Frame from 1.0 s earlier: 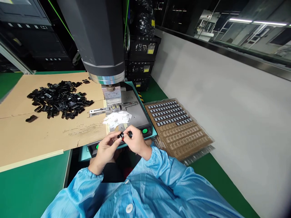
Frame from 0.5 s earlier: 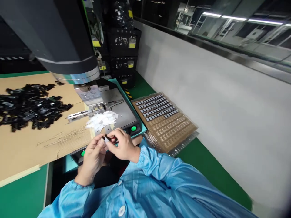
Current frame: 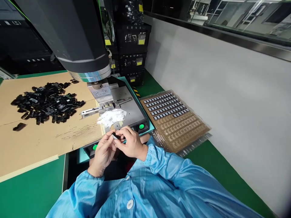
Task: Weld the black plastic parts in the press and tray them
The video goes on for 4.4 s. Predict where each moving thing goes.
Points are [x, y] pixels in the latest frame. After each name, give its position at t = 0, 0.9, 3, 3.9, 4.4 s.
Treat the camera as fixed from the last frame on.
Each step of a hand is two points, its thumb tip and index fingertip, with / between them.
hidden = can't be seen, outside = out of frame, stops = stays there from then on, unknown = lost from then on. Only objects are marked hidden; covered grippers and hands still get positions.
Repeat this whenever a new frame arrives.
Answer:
black and white plastic assembly: [115, 136] [117, 135] [129, 101] stops
left hand: [112, 136]/[114, 130] [118, 141]/[115, 134] unknown
right hand: [115, 139]/[117, 135] [121, 135]/[121, 135] [132, 111]/[128, 108] [128, 114]/[126, 115] [130, 112]/[129, 112]

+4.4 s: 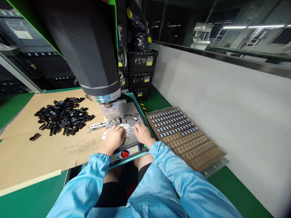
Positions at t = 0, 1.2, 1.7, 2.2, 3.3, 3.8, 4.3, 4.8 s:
black plastic part: [35, 137] [35, 137] [35, 137] [35, 137] hidden [59, 151] [62, 151] [63, 151]
black plastic part: hidden hidden hidden hidden [55, 136] [72, 147] [75, 150] [81, 150]
small white plastic insert: [132, 127] [122, 121] hidden hidden hidden hidden hidden hidden
left hand: [125, 132]/[124, 133] [112, 125]/[112, 125] [115, 124]/[116, 121] [114, 136]/[108, 127] [59, 136]/[57, 135] [68, 154]/[63, 144] [64, 152]/[68, 147] [63, 153]/[68, 148]
right hand: [135, 128]/[134, 129] [125, 122]/[122, 120] [117, 126]/[114, 119] [118, 132]/[121, 121] [120, 127]/[121, 120] [88, 144]/[83, 138] [78, 152]/[76, 149] [84, 152]/[81, 149]

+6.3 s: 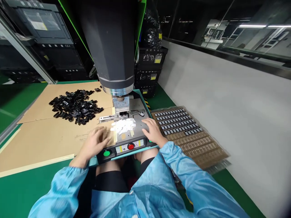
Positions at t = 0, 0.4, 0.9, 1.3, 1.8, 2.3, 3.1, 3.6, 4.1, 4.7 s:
black plastic part: [122, 114] [122, 114] [122, 114] [122, 114] [122, 114] [123, 122] [127, 140] [124, 142] [124, 143] [125, 145]
black plastic part: [126, 113] [126, 113] [126, 113] [126, 113] [126, 113] [126, 112] [131, 139] [131, 138] [131, 140] [135, 143]
small white plastic insert: hidden hidden hidden hidden hidden hidden [128, 140] [126, 142] [123, 145] [124, 146]
left hand: [110, 137]/[108, 127] [105, 150]/[105, 136] [123, 132]/[115, 122] [125, 130]/[118, 121] [119, 121]/[114, 114] unknown
right hand: [144, 129]/[141, 120] [152, 138]/[148, 128] [129, 130]/[132, 118] [127, 130]/[130, 118] [132, 118]/[133, 111] [125, 112]/[125, 110] [132, 144]/[130, 136] [131, 142]/[132, 134] [131, 140]/[129, 134] [132, 145]/[131, 141]

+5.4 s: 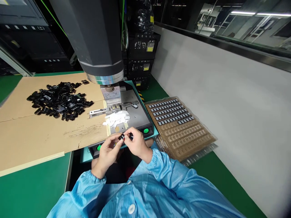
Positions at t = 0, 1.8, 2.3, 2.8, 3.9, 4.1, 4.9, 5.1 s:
black plastic part: [131, 136] [180, 124] hidden hidden hidden hidden hidden hidden
small white plastic insert: hidden hidden hidden hidden [121, 121] [110, 112] hidden hidden
small white plastic insert: hidden hidden hidden hidden [125, 122] [125, 113] hidden hidden
right hand: [126, 136]/[124, 135] [178, 127]/[179, 124] [175, 127]/[175, 123] [159, 120]/[158, 117] [126, 124]/[123, 121] [127, 115]/[124, 114] [120, 110]/[114, 105] [120, 111]/[115, 105]

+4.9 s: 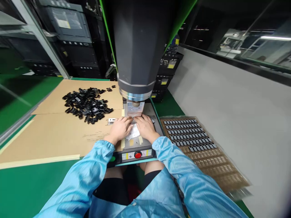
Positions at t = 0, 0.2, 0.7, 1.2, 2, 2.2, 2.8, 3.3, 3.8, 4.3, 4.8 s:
black plastic part: hidden hidden hidden [90, 129] [85, 136] [92, 132] [115, 125] [131, 120] stops
black plastic part: hidden hidden hidden [99, 135] [107, 133] [126, 126] [131, 122] [135, 120] stops
black plastic part: hidden hidden [97, 129] [98, 132] [98, 132] [98, 132] [98, 132] [98, 132] [98, 132] [96, 123] [96, 123]
left hand: [132, 125]/[132, 120] [114, 118]/[112, 113] [100, 131]/[98, 126] [93, 137]/[92, 132] [85, 139]/[86, 138] [93, 137]/[93, 133] [131, 123]/[131, 118] [121, 141]/[120, 130] [110, 153]/[112, 141] [104, 131]/[103, 127] [122, 124]/[120, 119]
right hand: [136, 124]/[132, 117] [136, 124]/[132, 117] [136, 125]/[132, 119] [102, 135]/[98, 133] [111, 134]/[107, 133] [127, 128]/[124, 125] [137, 124]/[133, 117] [151, 134]/[148, 126] [160, 147]/[156, 137] [147, 135]/[146, 129] [138, 123]/[140, 114]

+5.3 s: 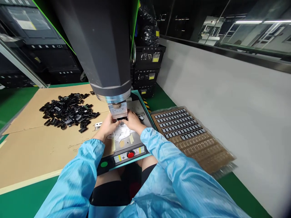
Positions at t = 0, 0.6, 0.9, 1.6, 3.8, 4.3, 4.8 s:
small white plastic insert: hidden [122, 139] [121, 147] [115, 156] hidden hidden hidden
small white plastic insert: hidden [124, 139] [123, 148] [126, 151] hidden hidden hidden
black plastic part: [120, 119] [119, 140] [118, 148] [116, 154] hidden hidden hidden
black plastic part: [125, 118] [125, 138] [124, 146] [125, 151] [181, 141] hidden hidden
left hand: [123, 120]/[119, 113] [121, 147]/[118, 138] [121, 154]/[117, 145] [115, 155]/[117, 146] unknown
right hand: [123, 119]/[124, 111] [127, 143]/[124, 136] [125, 151]/[123, 143] [126, 150]/[125, 141] [180, 144]/[182, 139] [176, 142]/[177, 138] [158, 134]/[158, 134]

